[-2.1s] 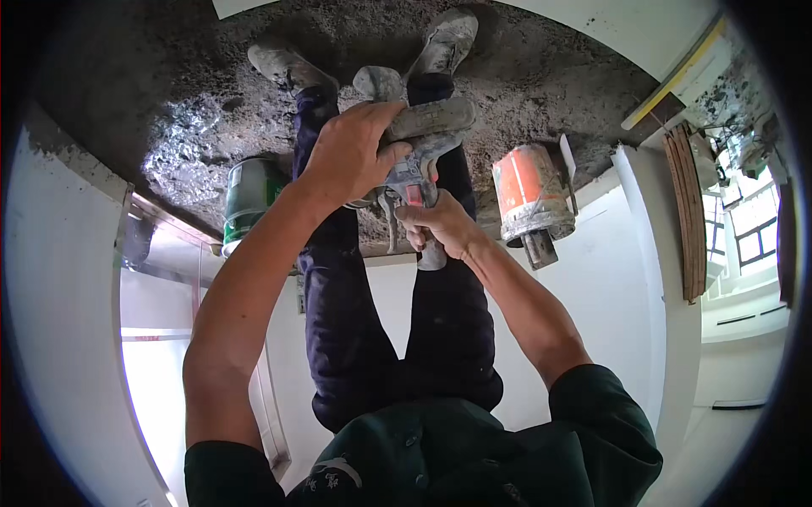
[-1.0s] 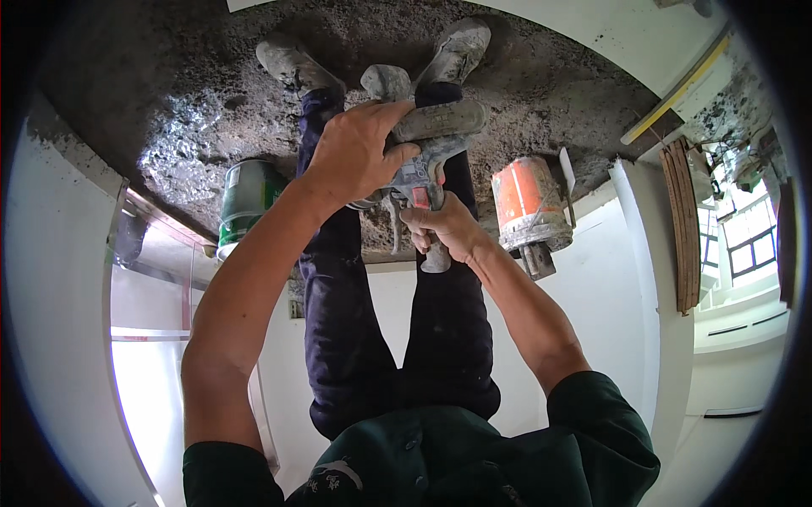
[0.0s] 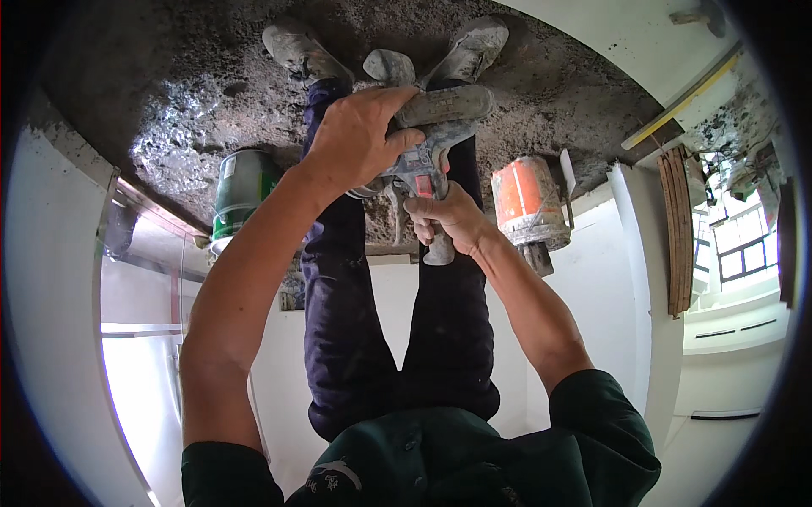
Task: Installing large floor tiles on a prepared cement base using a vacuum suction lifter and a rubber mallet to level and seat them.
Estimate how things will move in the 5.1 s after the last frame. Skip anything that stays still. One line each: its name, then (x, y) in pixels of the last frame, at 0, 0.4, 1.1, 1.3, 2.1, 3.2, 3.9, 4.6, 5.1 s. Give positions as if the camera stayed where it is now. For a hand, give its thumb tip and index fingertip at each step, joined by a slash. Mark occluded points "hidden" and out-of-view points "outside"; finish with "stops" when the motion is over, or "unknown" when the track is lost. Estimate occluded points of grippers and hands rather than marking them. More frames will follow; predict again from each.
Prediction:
gray handheld suction tile vibrator: (420, 148) (418, 148) (426, 119) (430, 71) hidden hidden hidden hidden hidden
left hand: (422, 138)/(410, 90) (418, 139)/(408, 92) (426, 109)/(413, 58) (439, 54)/(422, 4) unknown
right hand: (404, 205)/(420, 208) (405, 205)/(418, 208) (409, 178)/(422, 179) (420, 137)/(430, 132) outside outside outside outside outside

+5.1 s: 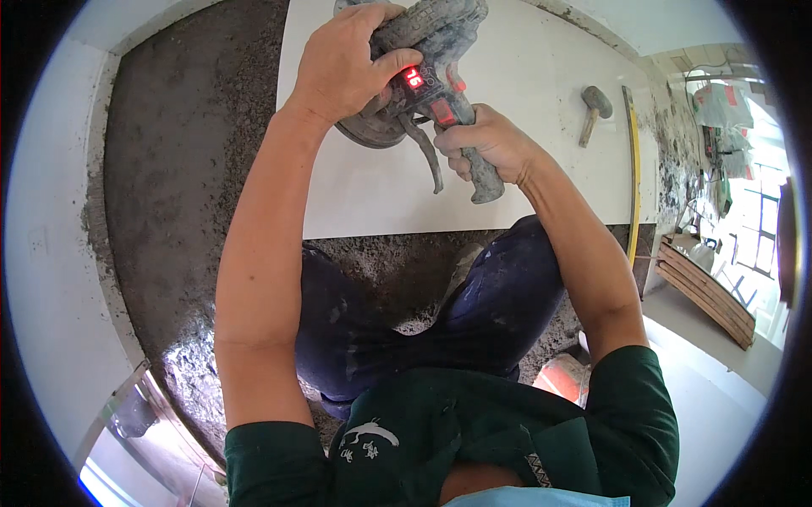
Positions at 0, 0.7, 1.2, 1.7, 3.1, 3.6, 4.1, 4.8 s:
gray handheld suction tile vibrator: (417, 81) (417, 79) (452, 66) (462, 77) (466, 54) (498, 114) (511, 128) (526, 145)
left hand: (418, 57)/(395, 12) (408, 40)/(396, 15) (372, 20)/outside (362, 52)/(341, 33) (422, 92)/(410, 56) (426, 60)/(461, 77) (463, 83)/(478, 86) (408, 9)/(454, 10)
right hand: (438, 142)/(450, 142) (455, 72)/(441, 128) (481, 66)/(466, 109) (463, 96)/(473, 121) (467, 84)/(470, 92) (507, 151)/(476, 146) (525, 160)/(484, 164) (507, 182)/(509, 186)

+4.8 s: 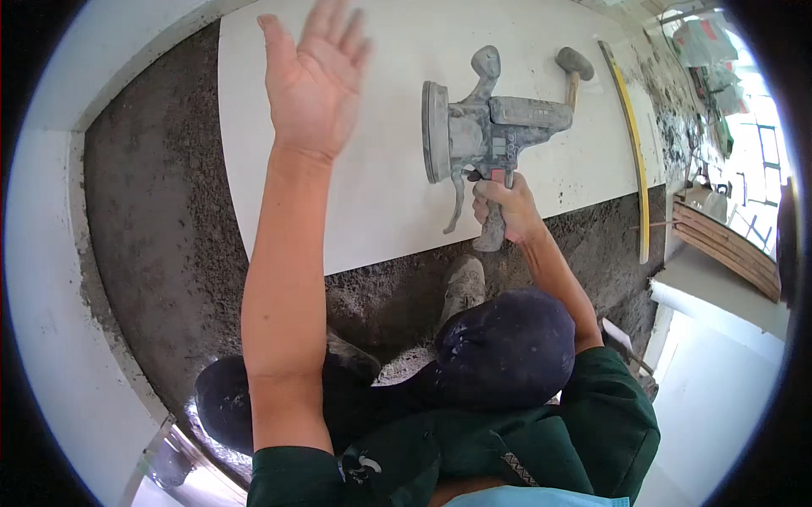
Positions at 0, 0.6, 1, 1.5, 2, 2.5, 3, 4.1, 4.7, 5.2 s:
gray handheld suction tile vibrator: (488, 136) (387, 26) (386, 29) (380, 28) (382, 31) (371, 29) (384, 29) stops
left hand: (283, 24)/(351, 3) (398, 7)/outside outside (382, 3)/outside (384, 6)/outside outside outside (373, 3)/outside outside (374, 21)/outside
right hand: (475, 185)/(479, 190) (394, 56)/(401, 54) (387, 56)/(393, 59) (365, 51)/(380, 65) (381, 26)/(378, 58) (378, 23)/(372, 51) (397, 21)/(397, 55) (402, 20)/(401, 59) stops

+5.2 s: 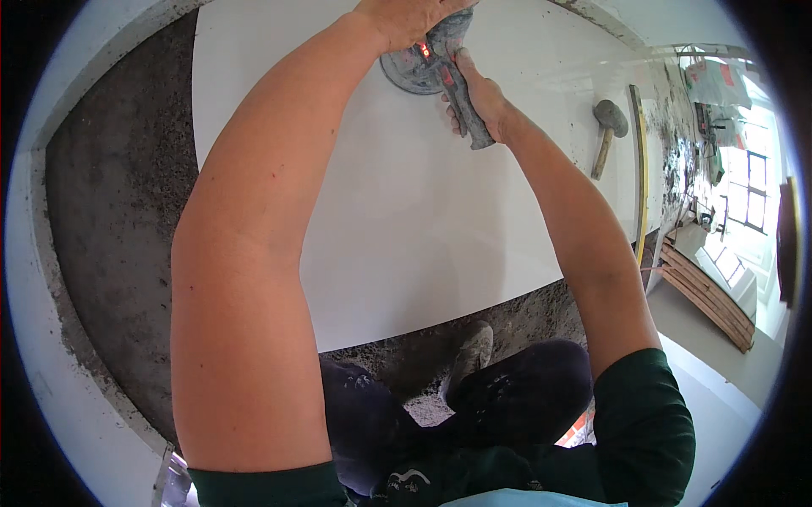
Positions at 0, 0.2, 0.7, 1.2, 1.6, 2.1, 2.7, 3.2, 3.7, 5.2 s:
left hand: (423, 43)/outside (420, 45)/outside (422, 48)/outside (425, 44)/outside (424, 48)/outside (413, 28)/outside (436, 28)/outside (420, 162)/(410, 109) (427, 194)/(414, 145) unknown
right hand: (462, 50)/(446, 97) (459, 49)/(444, 96) (459, 54)/(446, 94) (460, 50)/(448, 97) (456, 51)/(448, 96) (450, 50)/(445, 96) (448, 50)/(445, 95) (441, 48)/(430, 92) (443, 49)/(432, 91) (450, 52)/(445, 95)

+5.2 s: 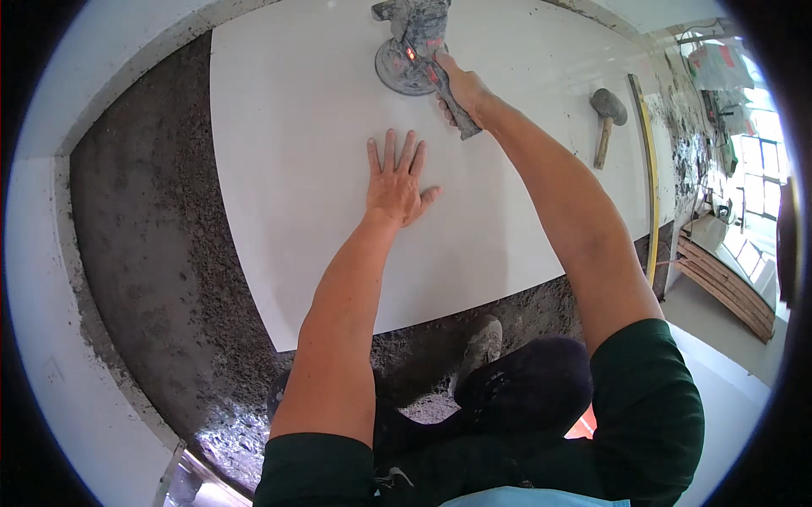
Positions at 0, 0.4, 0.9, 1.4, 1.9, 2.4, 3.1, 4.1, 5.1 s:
gray handheld suction tile vibrator: (419, 51) (420, 50) (418, 51) (414, 47) (417, 46) (402, 47) (410, 47) (420, 59) (427, 61)
right hand: (437, 53)/(438, 94) (440, 51)/(440, 92) (440, 54)/(441, 96) (430, 51)/(432, 99) (424, 49)/(420, 85) (404, 94)/(408, 91) (417, 88)/(425, 92) (428, 98)/(434, 104) (435, 95)/(445, 102)

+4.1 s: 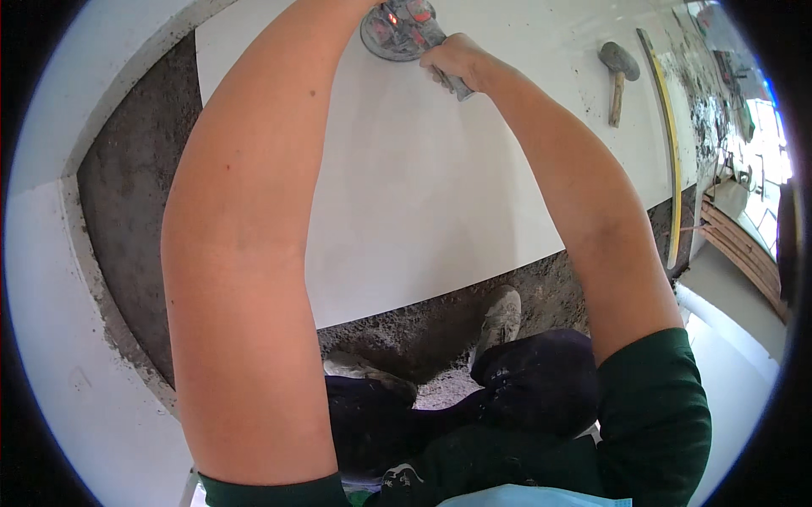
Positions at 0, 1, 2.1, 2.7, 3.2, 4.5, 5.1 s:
gray handheld suction tile vibrator: (405, 24) (414, 25) (405, 30) (389, 28) (368, 30) (417, 16) (415, 18)
left hand: outside outside (447, 90)/(435, 97) (414, 100)/(415, 97) (397, 94)/(393, 93) (465, 87)/(449, 102) (459, 104)/(449, 106)
right hand: (421, 63)/(428, 69) (429, 60)/(442, 66) (411, 46)/(435, 65) (407, 49)/(403, 57) (388, 46)/(387, 59) (425, 38)/(458, 49) (434, 56)/(450, 68)

